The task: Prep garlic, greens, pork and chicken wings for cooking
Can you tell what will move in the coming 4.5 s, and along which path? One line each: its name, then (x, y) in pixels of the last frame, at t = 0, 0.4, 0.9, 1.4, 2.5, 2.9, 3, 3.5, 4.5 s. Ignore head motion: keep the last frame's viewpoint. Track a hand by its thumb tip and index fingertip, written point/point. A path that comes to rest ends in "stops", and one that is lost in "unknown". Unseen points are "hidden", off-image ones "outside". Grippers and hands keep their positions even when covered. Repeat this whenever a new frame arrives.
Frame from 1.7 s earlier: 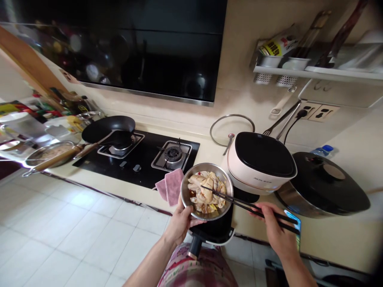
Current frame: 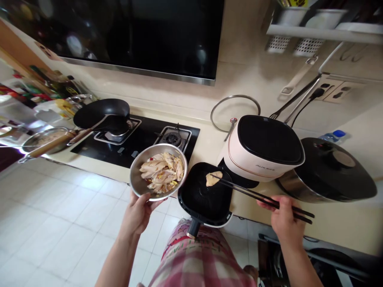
steel bowl of marinated chicken wings: (159, 171) (142, 184) (162, 180) (186, 180) (194, 183) (198, 186) (199, 186) (196, 186) (199, 188)
pair of black chopsticks: (260, 198) (224, 185) (248, 191) (225, 178) (221, 196) (222, 192) (220, 189) (222, 196) (234, 185)
marinated chicken wing: (214, 179) (196, 179) (195, 179) hidden hidden hidden hidden hidden hidden
left hand: (154, 193)/(146, 178) (139, 207)/(129, 192) (154, 201)/(144, 187) (176, 199)/(165, 184) (182, 200)/(172, 184) (185, 201)/(175, 183) (186, 201)/(176, 183) (184, 201)/(174, 183) (184, 202)/(173, 186)
right hand: (281, 197)/(274, 200) (231, 182)/(228, 186) (265, 191)/(256, 191) (237, 174)/(231, 177) (227, 205)/(222, 202) (230, 191)/(223, 192) (231, 187)/(224, 188) (233, 200)/(227, 199) (252, 181)/(246, 184)

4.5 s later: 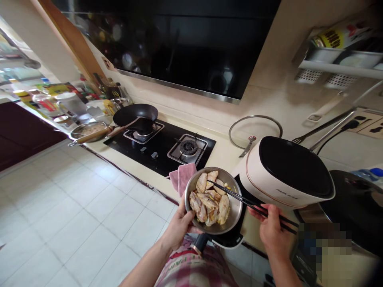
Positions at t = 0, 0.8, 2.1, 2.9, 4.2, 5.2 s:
pair of black chopsticks: (251, 205) (267, 220) (259, 215) (260, 219) (267, 212) (263, 217)
marinated chicken wing: hidden hidden hidden hidden (223, 187) (215, 191)
right hand: (272, 205)/(264, 207) (282, 223)/(273, 220) (277, 222)/(269, 220) (275, 226)/(267, 222) (297, 211)/(288, 215) (286, 215)/(277, 219)

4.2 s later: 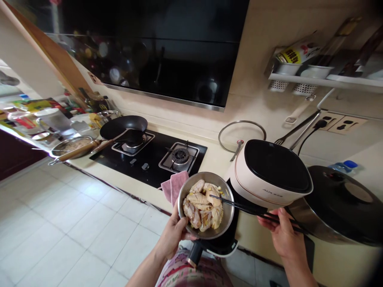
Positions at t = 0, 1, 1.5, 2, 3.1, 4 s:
steel bowl of marinated chicken wings: (206, 205) (202, 205) (196, 200) (166, 193) (176, 196) (194, 204)
pair of black chopsticks: (256, 213) (253, 219) (243, 220) (257, 226) (258, 233) (245, 224)
marinated chicken wing: (212, 193) (205, 198) (201, 204) (217, 201) (213, 205) (213, 205)
left hand: (192, 218)/(182, 198) (189, 218)/(179, 199) (184, 216)/(175, 196) (159, 213)/(152, 196) (165, 215)/(156, 198) (181, 219)/(173, 200)
right hand: (281, 209)/(275, 214) (272, 214)/(265, 219) (270, 220)/(263, 224) (276, 227)/(270, 230) (274, 238)/(267, 235) (247, 230)/(242, 227)

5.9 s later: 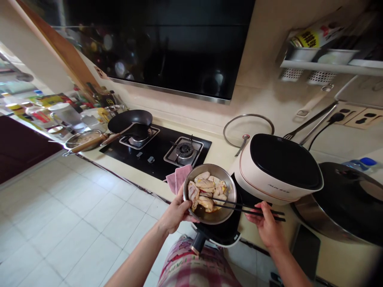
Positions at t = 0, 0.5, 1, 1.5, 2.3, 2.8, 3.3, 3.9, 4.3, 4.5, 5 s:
steel bowl of marinated chicken wings: (209, 194) (210, 196) (204, 191) (184, 182) (181, 184) (182, 185) (192, 190) (201, 197) (202, 196) stops
pair of black chopsticks: (242, 208) (253, 207) (252, 210) (279, 234) (253, 225) (250, 219) (243, 212) (234, 203) (238, 202) (235, 207) (234, 210)
marinated chicken wing: hidden (215, 188) (213, 187) (228, 193) (225, 198) (225, 203) stops
left hand: (195, 204)/(186, 181) (196, 207)/(187, 184) (191, 203)/(181, 182) (175, 198)/(169, 181) (172, 200)/(167, 184) (174, 202)/(167, 185) (180, 204)/(172, 187) (185, 208)/(177, 190) (187, 207)/(179, 186) (189, 208)/(180, 187) (190, 206)/(181, 184)
right hand: (261, 203)/(256, 207) (279, 208)/(270, 210) (280, 213)/(270, 215) (310, 246)/(298, 243) (254, 224)/(250, 223) (251, 221)/(247, 221) unknown

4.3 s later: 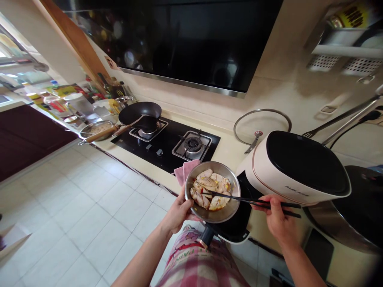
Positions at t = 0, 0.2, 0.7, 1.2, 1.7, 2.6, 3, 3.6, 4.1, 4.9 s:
steel bowl of marinated chicken wings: (212, 192) (214, 193) (215, 191) (221, 196) (222, 198) (215, 192) (217, 194) (196, 184) (173, 185) (188, 181)
pair of black chopsticks: (251, 202) (248, 206) (247, 209) (253, 199) (252, 204) (249, 207) (241, 204) (263, 210) (244, 216) (275, 225)
marinated chicken wing: hidden hidden hidden hidden (213, 186) (210, 187) (205, 189) (226, 190) (212, 204) (209, 202)
left hand: (198, 202)/(188, 181) (200, 203)/(190, 182) (201, 201)/(191, 179) (207, 205)/(196, 182) (209, 205)/(197, 184) (203, 202)/(190, 181) (205, 203)/(191, 182) (186, 198)/(177, 179) (165, 203)/(156, 184) (179, 197)/(169, 179)
right hand: (271, 200)/(262, 201) (261, 206)/(254, 207) (256, 210)/(250, 209) (276, 201)/(267, 203) (277, 207)/(266, 208) (279, 212)/(266, 212) (265, 205)/(255, 206) (297, 217)/(283, 217) (257, 212)/(252, 214) (291, 227)/(282, 225)

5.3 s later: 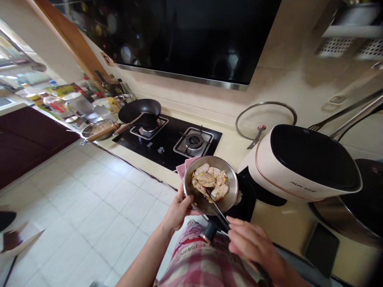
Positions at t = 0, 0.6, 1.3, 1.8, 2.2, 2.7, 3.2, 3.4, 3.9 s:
steel bowl of marinated chicken wings: (211, 185) (212, 187) (216, 188) (216, 188) (216, 189) (212, 184) (194, 174) stops
pair of black chopsticks: (233, 231) (255, 212) (245, 199) (243, 203) (249, 204) (258, 207) (270, 217) (267, 223) (258, 218)
marinated chicken wing: hidden hidden (202, 192) (201, 191) (205, 191) (214, 190) (230, 193) (224, 204) (221, 207)
left hand: (196, 197)/(186, 178) (198, 199)/(187, 179) (202, 197)/(190, 178) (203, 197)/(190, 177) (203, 199)/(190, 178) (201, 195)/(187, 175) (185, 190)/(176, 172) stops
right hand: (235, 240)/(229, 233) (264, 211)/(257, 211) (262, 196)/(255, 198) (265, 200)/(258, 202) (269, 201)/(261, 204) (280, 207)/(272, 209) (304, 224)/(294, 226) (289, 222)/(282, 225) (270, 214)/(266, 216)

